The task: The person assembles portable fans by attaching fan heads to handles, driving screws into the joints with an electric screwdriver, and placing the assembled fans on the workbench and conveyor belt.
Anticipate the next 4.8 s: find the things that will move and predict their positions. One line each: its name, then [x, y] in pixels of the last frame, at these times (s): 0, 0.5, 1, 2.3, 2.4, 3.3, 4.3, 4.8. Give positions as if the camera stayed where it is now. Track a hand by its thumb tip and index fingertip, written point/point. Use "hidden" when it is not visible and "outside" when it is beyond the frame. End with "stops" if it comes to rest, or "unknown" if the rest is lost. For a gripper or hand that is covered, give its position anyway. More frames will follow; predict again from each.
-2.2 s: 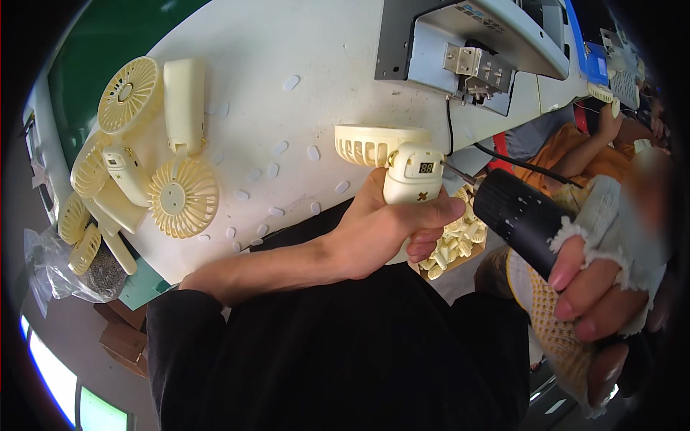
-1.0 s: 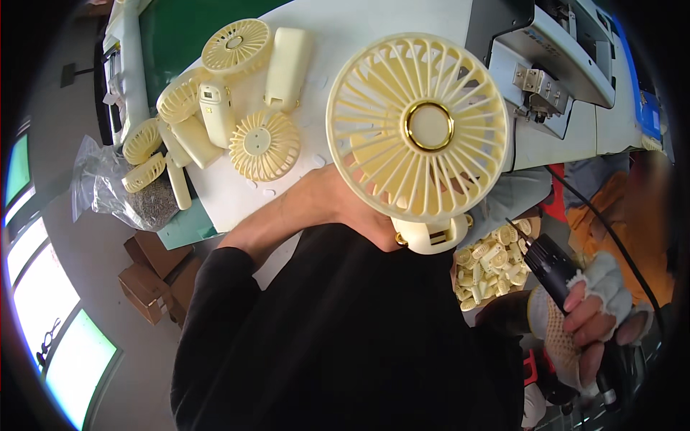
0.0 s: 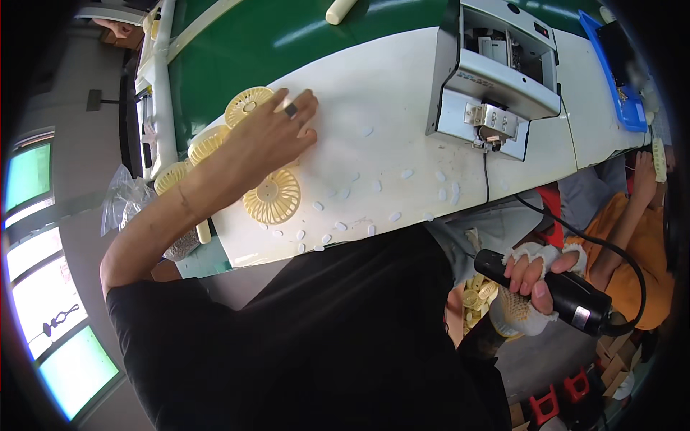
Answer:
black electric screwdriver: [544, 289] [546, 282] [553, 246] [544, 153] [547, 177] [516, 226] [537, 184] [542, 239]
cream handheld fan: [280, 170] [404, 228] [422, 297] [435, 194] [438, 196] [450, 202] [437, 200] [440, 200]
left hand: [276, 140]/[301, 131] [360, 214]/[360, 205] [398, 254]/[386, 286] [474, 209]/[456, 228] [478, 212]/[459, 227] [477, 241]/[471, 241] [471, 232]/[451, 240] [473, 234]/[457, 240]
right hand: [537, 291]/[559, 265] [492, 265]/[523, 240] [500, 309]/[493, 244] [593, 157]/[591, 127] [620, 195]/[613, 161] [584, 318]/[607, 240] [617, 205]/[610, 180] [605, 336]/[631, 279]

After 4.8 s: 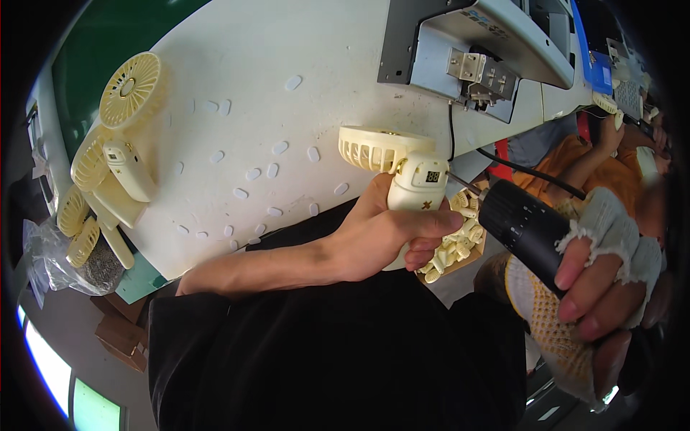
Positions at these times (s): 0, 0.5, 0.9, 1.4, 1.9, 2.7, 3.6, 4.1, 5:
black electric screwdriver: [550, 246] [550, 248] [563, 310] [534, 278] [532, 272] [511, 228] [533, 174] [593, 176] [608, 239]
cream handheld fan: [412, 178] [416, 176] [357, 186] [266, 43] outside outside hidden hidden hidden
cream handheld fan: [121, 142] [121, 142] [121, 142] [121, 142] [121, 142] [358, 247] [380, 244] [393, 182] [415, 180]
left hand: [456, 220]/[435, 227] [462, 222]/[441, 232] [400, 245]/[388, 231] [354, 73]/[325, 55] outside/[114, 34] [339, 300]/[356, 265] [408, 324]/[431, 295] [450, 199]/[427, 220] [460, 212]/[451, 225]
right hand: [604, 368]/[633, 322] [615, 339]/[638, 290] [597, 373]/[614, 344] [550, 279]/[573, 255] [542, 270]/[565, 250] [446, 262]/[448, 207] [494, 195]/[494, 160] [625, 217]/[660, 193] unknown

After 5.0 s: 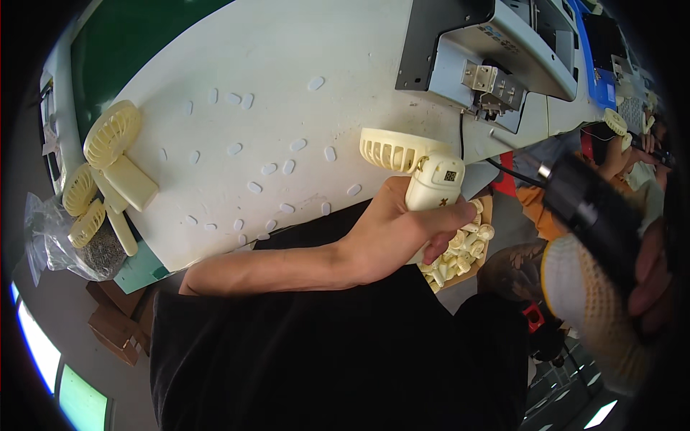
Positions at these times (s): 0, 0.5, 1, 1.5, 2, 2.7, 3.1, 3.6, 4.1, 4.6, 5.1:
black electric screwdriver: [609, 232] [590, 208] [567, 186] [541, 243] [529, 236] [577, 150] [572, 267] [552, 238] [540, 248] [528, 241] [528, 250]
cream handheld fan: [429, 178] [415, 166] [415, 171] [410, 173] [404, 168] [414, 177] stops
left hand: [469, 213]/[459, 225] [467, 213]/[446, 224] [466, 217]/[443, 223] [467, 215]/[455, 222] [468, 225]/[458, 227] [462, 221]/[441, 230] [463, 219]/[437, 228] [463, 217]/[436, 230] [461, 218]/[438, 236] [462, 226]/[449, 231] [456, 223]/[439, 227]

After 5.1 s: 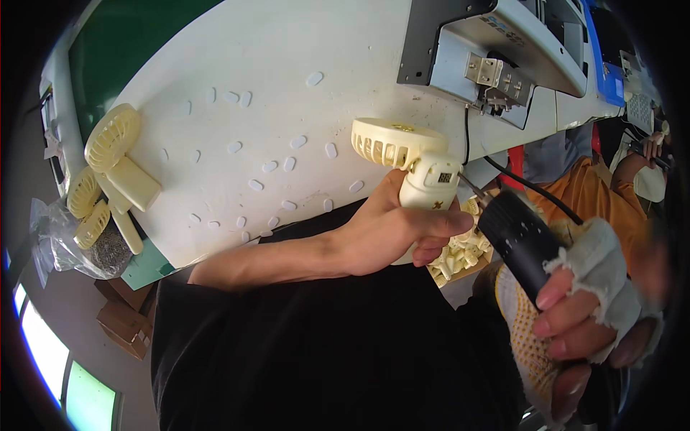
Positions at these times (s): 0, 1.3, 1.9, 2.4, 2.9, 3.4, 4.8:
black electric screwdriver: [534, 259] [536, 269] [529, 252] [543, 199] [542, 158] [610, 193] [551, 252]
cream handheld fan: [121, 165] [132, 161] [220, 154] [438, 253] [447, 292] [418, 180] [447, 180]
left hand: [462, 225]/[444, 228] [126, 100]/[91, 141] [217, 176]/[198, 189] [403, 311]/[435, 219] [442, 387]/[461, 359] [456, 195]/[444, 224] [484, 226]/[480, 224]
right hand: [578, 419]/[577, 391] [547, 273]/[570, 244] [458, 241]/[488, 209] [503, 224]/[495, 164] [503, 194]/[499, 150] unknown

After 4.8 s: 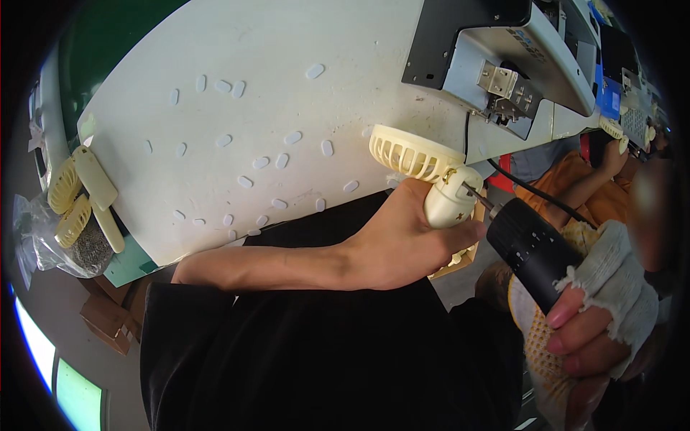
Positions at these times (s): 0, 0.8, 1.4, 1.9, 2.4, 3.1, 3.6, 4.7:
black electric screwdriver: [550, 267] [594, 182] [570, 280] [618, 319] [602, 302] [532, 264] [545, 303] [523, 283]
cream handheld fan: [442, 183] [429, 183] [426, 180] [415, 180] [414, 179] [422, 177] [375, 219] [414, 183]
left hand: [480, 233]/[476, 230] [469, 227]/[450, 236] [465, 219]/[441, 233] [443, 230]/[427, 228] [446, 230]/[434, 224] [465, 219]/[444, 227] [428, 233]/[411, 231] [454, 223]/[438, 227]
right hand: [593, 402]/[621, 303] [647, 254]/[666, 241] unknown

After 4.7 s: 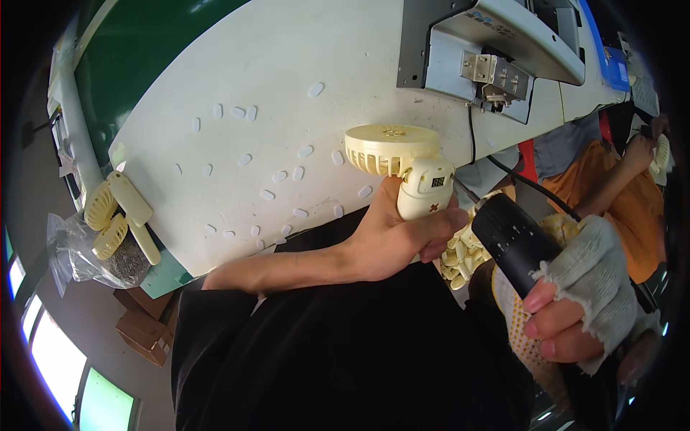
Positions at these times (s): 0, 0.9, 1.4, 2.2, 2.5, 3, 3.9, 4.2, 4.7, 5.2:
black electric screwdriver: [530, 269] [532, 269] [540, 322] [545, 253] [549, 247] [563, 222] [604, 223] [596, 169] [588, 269] [561, 259]
cream handheld fan: [418, 181] [420, 178] [390, 181] outside outside outside hidden hidden hidden hidden
cream handheld fan: [116, 200] [116, 200] [116, 200] [116, 200] [116, 200] [112, 194] [426, 224] [427, 191] [439, 184] [440, 184]
left hand: [462, 216]/[445, 221] [463, 218]/[448, 223] [442, 221]/[430, 222] outside [159, 32]/[116, 57] [135, 185]/[128, 204] [464, 284]/[439, 278] [474, 194]/[459, 231] [488, 224]/[475, 234] [482, 230]/[471, 236]
right hand: [609, 398]/[554, 360] [587, 404]/[543, 367] [581, 414]/[538, 389] [580, 309]/[568, 218] [587, 301]/[568, 210] [593, 276]/[553, 171] [651, 243]/[663, 204] [650, 231]/[666, 211] unknown

